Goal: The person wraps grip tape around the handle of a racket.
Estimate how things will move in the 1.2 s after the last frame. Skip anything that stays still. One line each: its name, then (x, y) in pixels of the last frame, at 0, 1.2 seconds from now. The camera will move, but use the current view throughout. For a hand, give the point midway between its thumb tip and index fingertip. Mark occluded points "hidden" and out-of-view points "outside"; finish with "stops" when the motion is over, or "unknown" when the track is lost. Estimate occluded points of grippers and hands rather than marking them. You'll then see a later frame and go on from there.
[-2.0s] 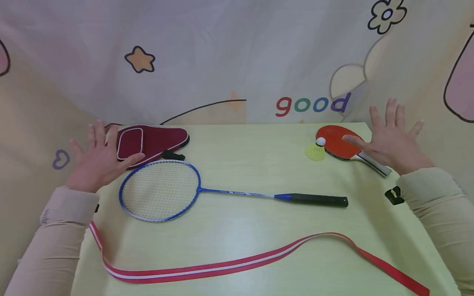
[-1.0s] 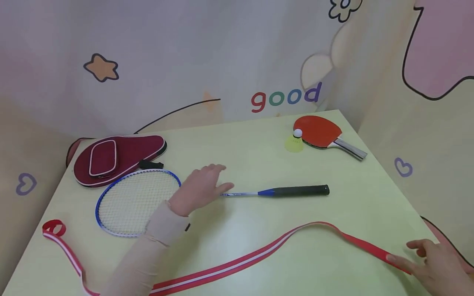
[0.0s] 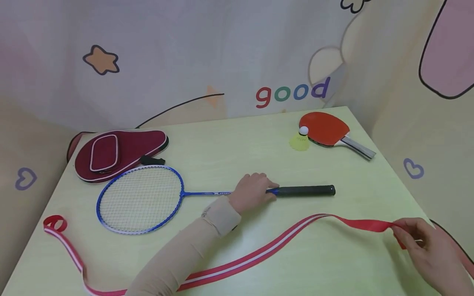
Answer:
blue badminton racket: (217, 193) (140, 134)
left hand: (277, 190) (214, 98)

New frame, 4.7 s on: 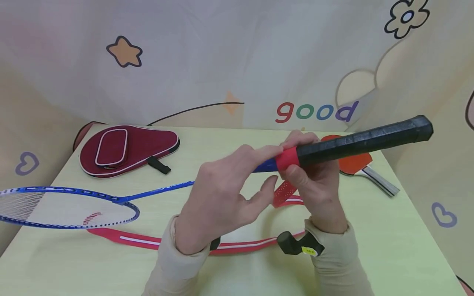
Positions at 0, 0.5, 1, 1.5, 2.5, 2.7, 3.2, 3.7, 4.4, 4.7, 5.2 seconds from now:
blue badminton racket: (191, 183) (182, 184) (179, 183) (183, 187) (182, 175) (177, 177) (179, 185) (182, 185) (178, 178) (180, 179) (179, 184)
left hand: (277, 164) (263, 151) (260, 151) (265, 157) (257, 148) (253, 146) (258, 152) (259, 157) (259, 153) (263, 155) (263, 159)
right hand: (287, 152) (277, 145) (269, 143) (272, 150) (271, 150) (267, 154) (268, 147) (267, 153) (268, 154) (273, 150) (272, 152)

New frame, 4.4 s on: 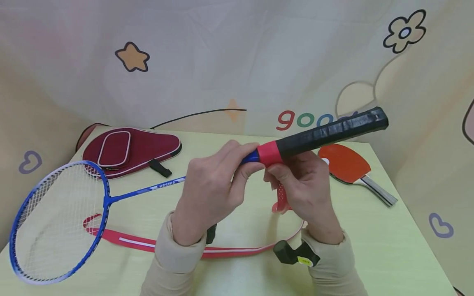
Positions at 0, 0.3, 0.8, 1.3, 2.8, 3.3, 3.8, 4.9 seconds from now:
blue badminton racket: (182, 179) (184, 181) (183, 185) (195, 165) (164, 156) (161, 157) (168, 155) (168, 152)
red grip tape: (268, 247) (268, 248) (265, 249) (274, 241) (272, 236) (273, 234) (275, 231) (277, 228)
left hand: (262, 158) (265, 159) (265, 163) (274, 204) (247, 139) (244, 139) (251, 142) (247, 142)
right hand: (270, 158) (274, 155) (274, 156) (298, 154) (267, 161) (266, 159) (276, 148) (272, 155)

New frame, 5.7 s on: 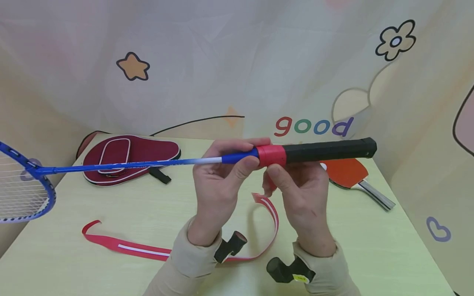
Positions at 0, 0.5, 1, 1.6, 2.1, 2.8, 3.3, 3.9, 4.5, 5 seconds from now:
left hand: (254, 152) (257, 151) (252, 150) (253, 151) (250, 148) stops

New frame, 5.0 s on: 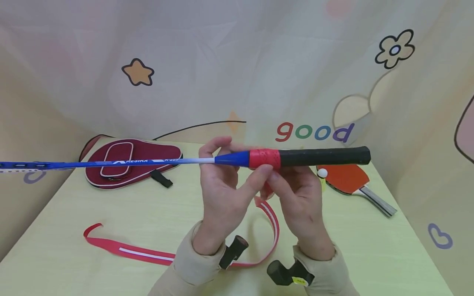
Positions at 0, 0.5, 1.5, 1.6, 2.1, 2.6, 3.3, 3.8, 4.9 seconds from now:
red grip tape: (276, 224) (277, 225) (285, 227) (285, 227) (290, 231) (285, 229) (290, 238) (290, 240) (289, 233)

